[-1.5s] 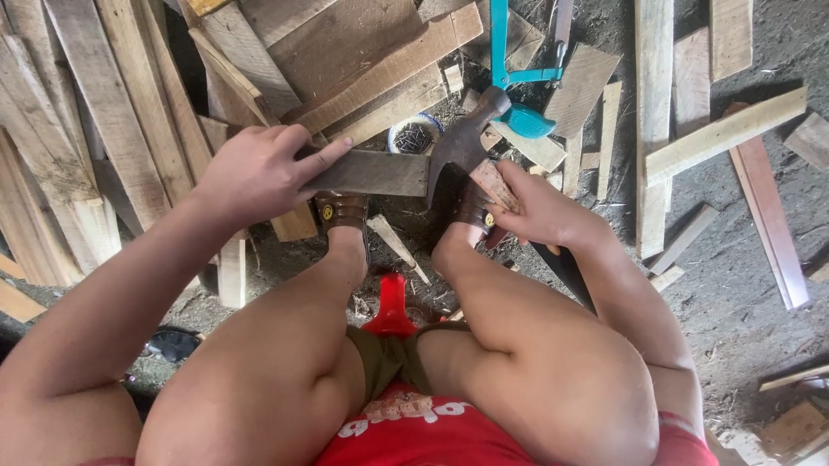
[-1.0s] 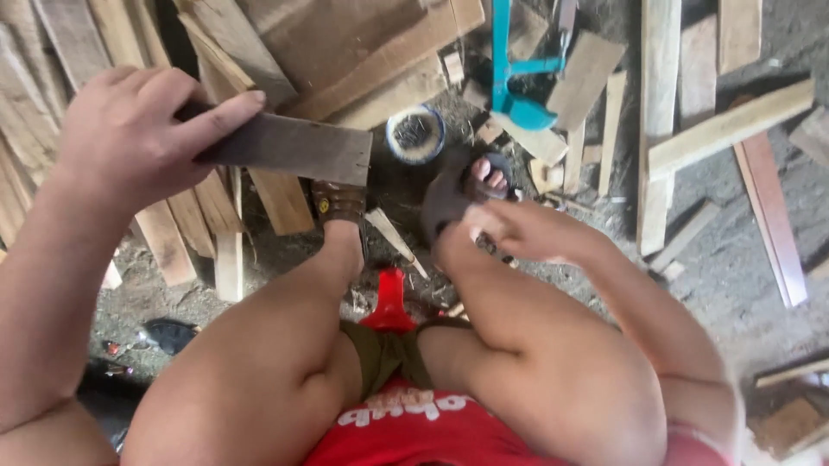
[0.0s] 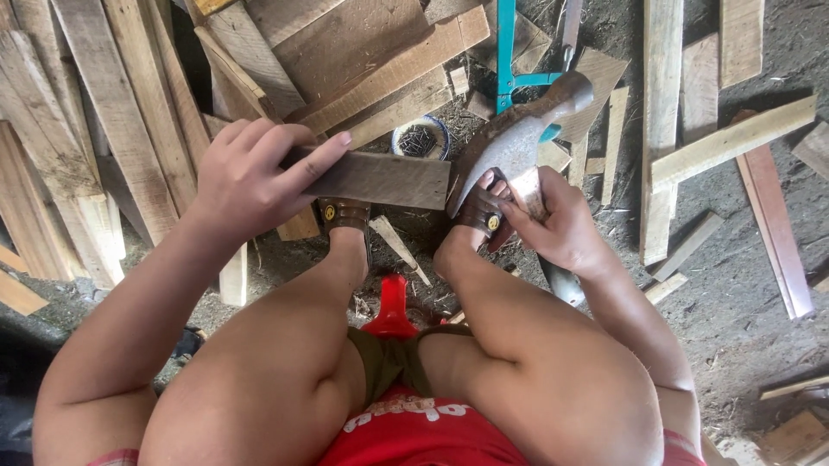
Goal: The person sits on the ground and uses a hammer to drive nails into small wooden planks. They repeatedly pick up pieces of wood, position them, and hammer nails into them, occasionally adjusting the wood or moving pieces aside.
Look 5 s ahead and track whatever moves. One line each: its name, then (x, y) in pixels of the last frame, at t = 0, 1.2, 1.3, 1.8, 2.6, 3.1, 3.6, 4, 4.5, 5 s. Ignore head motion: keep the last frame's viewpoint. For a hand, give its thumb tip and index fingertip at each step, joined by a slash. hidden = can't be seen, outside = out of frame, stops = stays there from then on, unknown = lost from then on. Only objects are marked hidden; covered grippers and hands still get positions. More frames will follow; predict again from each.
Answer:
claw hammer: (528, 197) (516, 210) (515, 210) (523, 213) (536, 207) (520, 202) (515, 200) (500, 198) (481, 178) (496, 141)
short dark wooden plank: (356, 176) (357, 179) (360, 181) (365, 174) (368, 146) (360, 153) (358, 161) (349, 163) (319, 147) (318, 108)
left hand: (325, 162)/(356, 141) (347, 187)/(363, 146) (346, 191)/(366, 150) (343, 182)/(369, 145) (360, 138)/(375, 108) (352, 171)/(365, 114) (351, 184)/(360, 122) (346, 185)/(336, 127) (362, 177)/(296, 136) (382, 142)/(279, 139)
right hand: (511, 206)/(519, 202) (503, 220)/(507, 204) (508, 218)/(510, 202) (514, 216)/(513, 199) (518, 214)/(526, 208) (506, 208)/(507, 195) (505, 201)/(495, 196) (489, 196)/(496, 190) (465, 182)/(477, 180) (475, 119)/(495, 153)

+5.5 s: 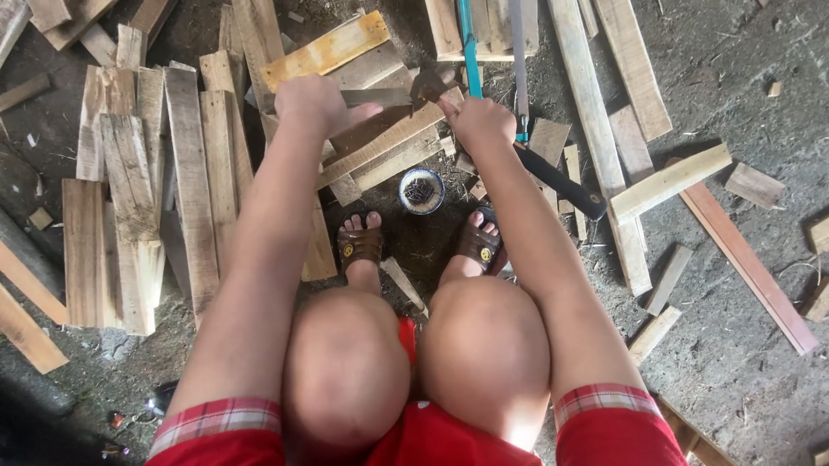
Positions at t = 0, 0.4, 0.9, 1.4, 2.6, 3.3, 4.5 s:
claw hammer: (499, 136) (496, 133) (499, 140) (500, 143) (481, 157) (489, 173) (489, 183)
short dark wooden plank: (350, 100) (351, 95) (355, 99) (359, 100) (335, 141) (332, 144) (342, 149)
left hand: (386, 108)/(321, 124) (390, 99)/(324, 117) (395, 99)/(333, 125) (395, 105)/(334, 124) (361, 151)/(323, 141) (356, 168)/(320, 146) (372, 167)/(328, 159)
right hand: (438, 101)/(471, 129) (441, 95)/(471, 128) (443, 102)/(475, 138) (448, 103)/(480, 139) (451, 158)/(474, 153) (458, 194)/(456, 180) (448, 180)/(463, 183)

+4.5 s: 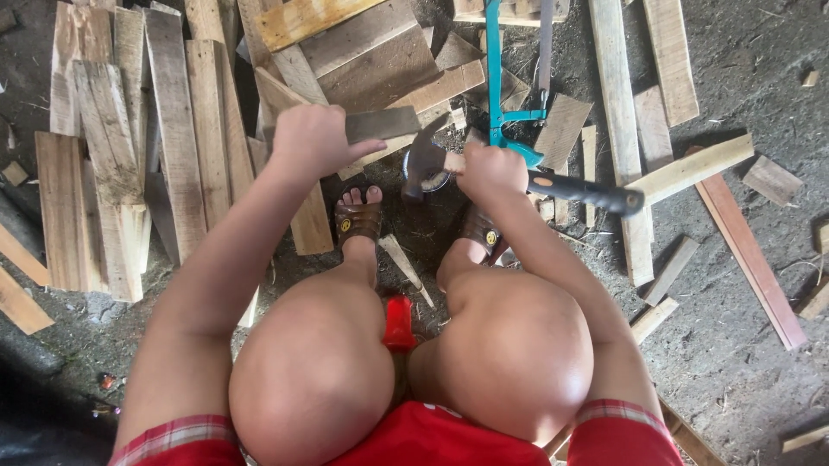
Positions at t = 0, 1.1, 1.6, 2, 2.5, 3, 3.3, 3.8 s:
claw hammer: (508, 176) (530, 249) (513, 240) (517, 222) (535, 209) (535, 209) (509, 207) (509, 207)
short dark wooden plank: (350, 128) (353, 112) (377, 132) (377, 171) (369, 171) (365, 162) (369, 159) (355, 163)
left hand: (382, 151)/(334, 138) (379, 132)/(333, 120) (393, 163)/(362, 142) (392, 183)/(367, 163) (377, 193)/(356, 164) (374, 194)/(354, 166) (377, 193)/(359, 166) (375, 195)/(369, 152)
right hand: (461, 166)/(477, 170) (501, 223)/(509, 237) (491, 226)/(506, 229) (499, 214)/(512, 217) (521, 203)/(537, 208) (516, 194)/(541, 196) (414, 185)/(416, 138) (336, 189)/(308, 134)

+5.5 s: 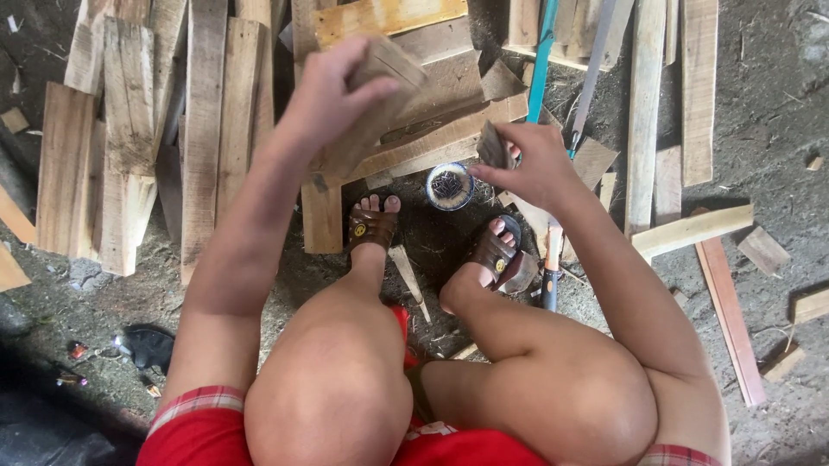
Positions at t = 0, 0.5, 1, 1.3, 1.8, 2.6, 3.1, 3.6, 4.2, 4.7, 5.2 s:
short dark wooden plank: (494, 150) (504, 135) (507, 145) (498, 130) (481, 110) (452, 105) (461, 106) (466, 108) (473, 88) (453, 91) (442, 91)
short light brown wooden plank: (370, 106) (412, 162) (412, 150) (411, 100) (392, 84) (426, 95) (441, 102) (446, 108) (450, 89) (434, 88) (425, 88)
left hand: (388, 84)/(391, 68) (445, 131)/(440, 129) (433, 118)/(411, 120) (419, 106)/(413, 99) (405, 98)/(390, 93) (432, 123)/(423, 70) (430, 144)/(446, 57) (442, 150)/(454, 73) (450, 135)/(457, 58) (432, 131)/(443, 57) (430, 129)/(431, 58)
right hand: (467, 173)/(482, 144) (481, 165)/(495, 121) (484, 143)/(503, 109) (476, 143)/(504, 100) (465, 129)/(502, 80) (426, 136)/(449, 84) (440, 134)/(456, 89) (448, 132)/(459, 92) (448, 118)/(456, 77) (434, 120)/(442, 82) (433, 114)/(429, 78)

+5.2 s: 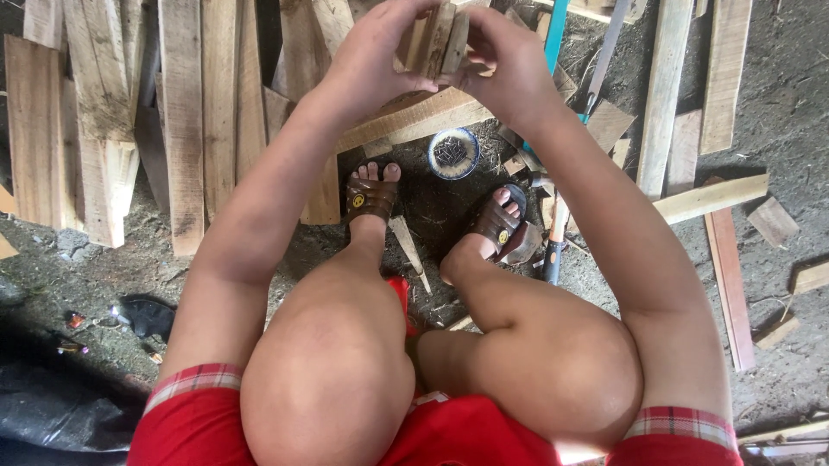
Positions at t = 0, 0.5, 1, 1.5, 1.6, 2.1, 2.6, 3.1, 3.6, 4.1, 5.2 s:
short dark wooden plank: (455, 45) (457, 44) (494, 40) (532, 40) (546, 38) (566, 47) (564, 47) (550, 31) (523, 26) (505, 33) (500, 42)
short light brown wooden plank: (431, 41) (434, 41) (457, 41) (477, 42) (467, 43) (481, 47) (481, 50) (484, 40) (462, 37) (380, 36) (391, 51)
left hand: (439, 90)/(442, 4) (443, 94)/(444, 2) (455, 71)/(462, 4) (477, 78)/outside (458, 73)/outside (418, 84)/(396, 20) (449, 97)/(440, 7) (463, 80)/outside (443, 81)/(437, 8) (402, 79)/(360, 15) (407, 92)/(388, 18)
right hand: (443, 73)/(440, 29) (446, 75)/(445, 31) (468, 102)/(480, 49) (498, 47)/(505, 38) (513, 45)/(523, 46) (538, 47)/(541, 47) (537, 51)/(540, 50) (517, 40)/(528, 46) (517, 28)/(507, 35) (600, 12)/(579, 33) (584, 34)/(569, 46)

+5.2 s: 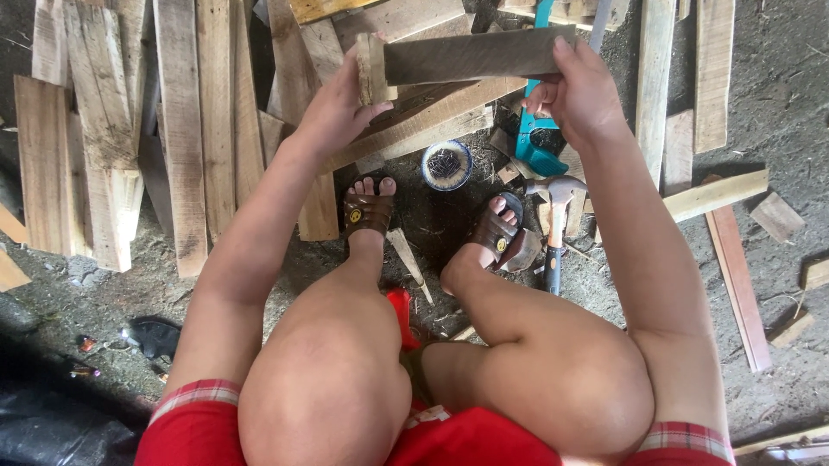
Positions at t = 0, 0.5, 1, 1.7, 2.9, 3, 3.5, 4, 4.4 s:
short dark wooden plank: (477, 56) (479, 57) (481, 62) (478, 68) (478, 67) (479, 66) (503, 59) (506, 72) (490, 69)
short light brown wooden plank: (373, 70) (375, 68) (380, 72) (379, 70) (380, 70) (381, 70) (359, 52) (358, 83) (386, 58)
left hand: (391, 108)/(369, 39) (395, 105)/(373, 38) (395, 109)/(377, 39) (399, 110)/(378, 39) (389, 111)/(375, 40) (394, 111)/(376, 43) (366, 106)/(352, 33) (364, 103)/(364, 99) (402, 107)/(377, 61)
right hand: (558, 44)/(545, 56) (558, 49)/(540, 55) (560, 49)/(542, 59) (553, 56)/(540, 66) (557, 51)/(539, 63) (555, 51)/(540, 62) (576, 50)/(556, 61) (562, 49)/(550, 79) (531, 49)/(535, 87)

